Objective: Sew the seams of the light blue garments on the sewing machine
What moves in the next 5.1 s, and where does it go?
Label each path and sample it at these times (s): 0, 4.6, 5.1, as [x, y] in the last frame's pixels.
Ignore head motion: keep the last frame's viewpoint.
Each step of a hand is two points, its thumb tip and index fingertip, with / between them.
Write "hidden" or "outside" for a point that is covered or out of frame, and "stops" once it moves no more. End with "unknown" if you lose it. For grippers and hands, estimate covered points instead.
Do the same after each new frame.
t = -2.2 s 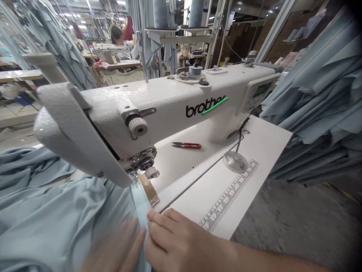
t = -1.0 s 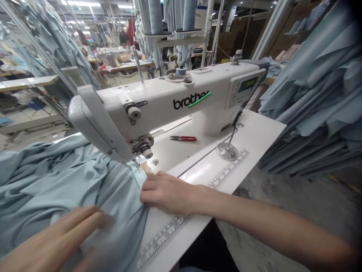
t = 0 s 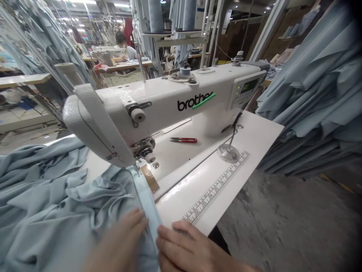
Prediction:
light blue garment: [74, 208] [82, 195] [71, 184]
right hand: [165, 257]/[162, 257] [157, 227]/[156, 230] [146, 198]/[144, 202]

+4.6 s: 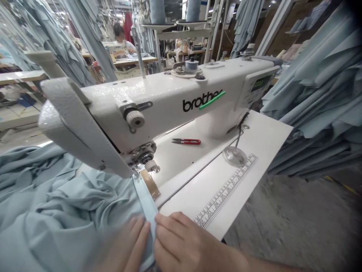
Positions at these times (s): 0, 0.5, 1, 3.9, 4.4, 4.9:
light blue garment: [74, 208] [62, 193] [65, 195] hidden hidden hidden
right hand: [159, 244]/[157, 245] [147, 209]/[144, 212] [146, 222]/[145, 218] unknown

